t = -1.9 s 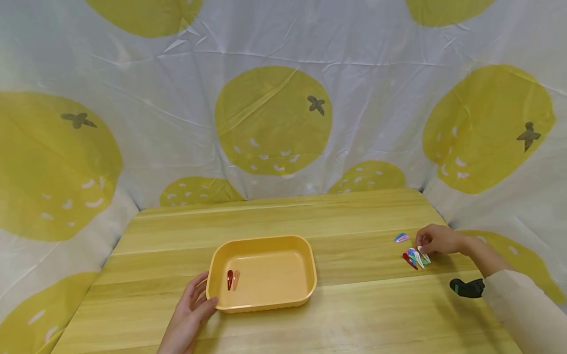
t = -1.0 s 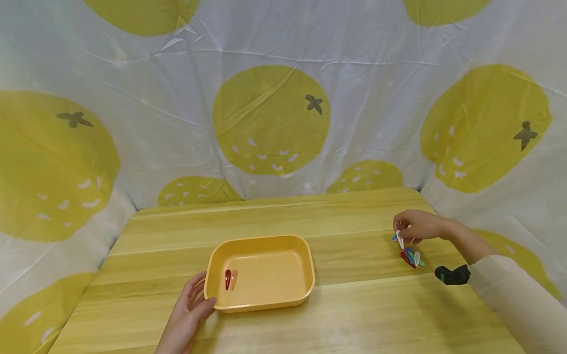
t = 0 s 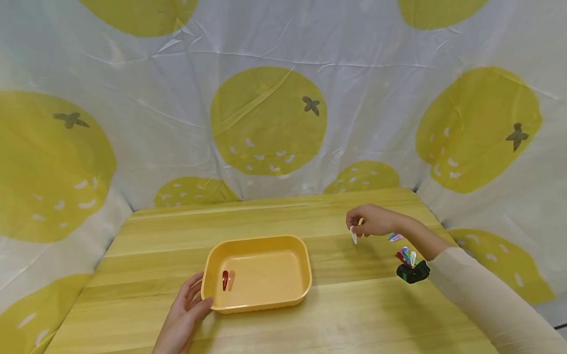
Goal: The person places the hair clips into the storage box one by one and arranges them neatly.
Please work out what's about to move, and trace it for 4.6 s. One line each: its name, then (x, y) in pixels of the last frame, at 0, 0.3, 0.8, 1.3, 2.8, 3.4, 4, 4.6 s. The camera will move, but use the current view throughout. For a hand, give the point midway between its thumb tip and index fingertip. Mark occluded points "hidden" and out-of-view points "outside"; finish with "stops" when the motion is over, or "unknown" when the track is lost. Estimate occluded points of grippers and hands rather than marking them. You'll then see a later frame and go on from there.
white hair clip: (353, 235) (343, 235) (323, 237) (304, 241) (252, 262) (240, 270) (238, 278) (238, 282)
right hand: (347, 232) (336, 232) (316, 233) (296, 237) (245, 258) (233, 265) (231, 272) (231, 276)

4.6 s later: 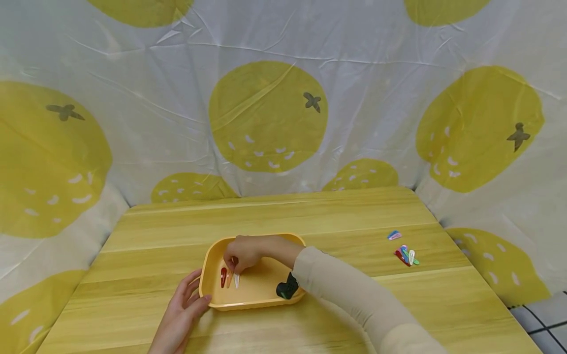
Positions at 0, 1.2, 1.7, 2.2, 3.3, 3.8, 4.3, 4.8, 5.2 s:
right hand: (229, 273) (230, 274) (230, 271) (231, 269) (253, 259) (270, 250) (282, 244) (298, 237) (320, 230)

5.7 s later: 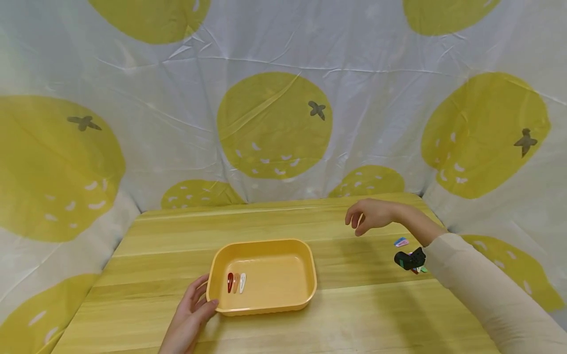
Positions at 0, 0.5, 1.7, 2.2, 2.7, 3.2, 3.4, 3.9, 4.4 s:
white hair clip: (418, 264) (418, 264) hidden (417, 256) (410, 252) (404, 236) (397, 233) (382, 222) (369, 223)
right hand: (347, 231) (375, 235) (411, 262) (412, 261) (408, 250) (399, 237) (391, 233) (373, 223) (363, 223)

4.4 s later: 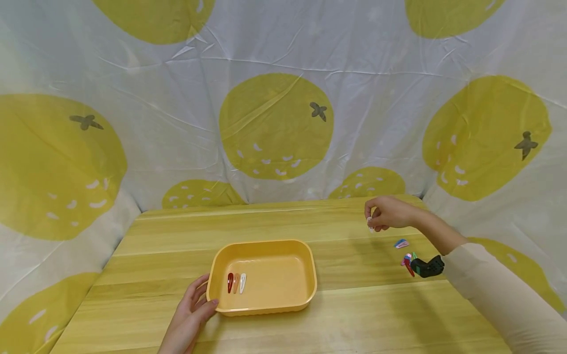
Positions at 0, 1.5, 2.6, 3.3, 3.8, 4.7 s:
white hair clip: (369, 224) (314, 229) (274, 251) (254, 270) (248, 281) (250, 286)
right hand: (363, 224) (306, 230) (268, 247) (246, 266) (241, 275) (243, 280)

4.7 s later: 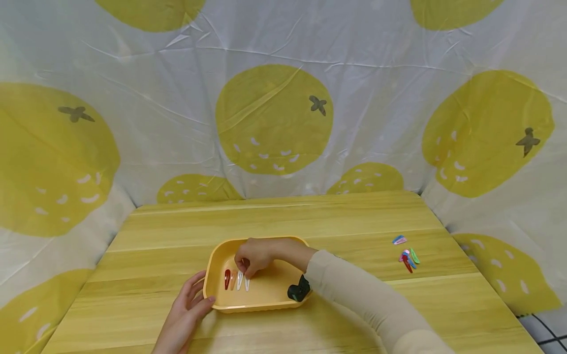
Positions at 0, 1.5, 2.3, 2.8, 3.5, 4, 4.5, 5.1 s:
right hand: (241, 277) (242, 274) (250, 262) (261, 256) (276, 247) (294, 240) (315, 231) (347, 223)

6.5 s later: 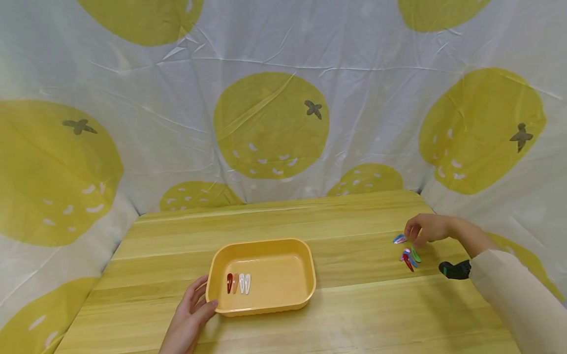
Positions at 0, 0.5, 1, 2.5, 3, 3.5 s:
green hair clip: (415, 255) (414, 253) (413, 250) hidden hidden (360, 233)
right hand: (406, 244) (409, 254) (410, 256) (368, 233) (352, 232) (345, 230)

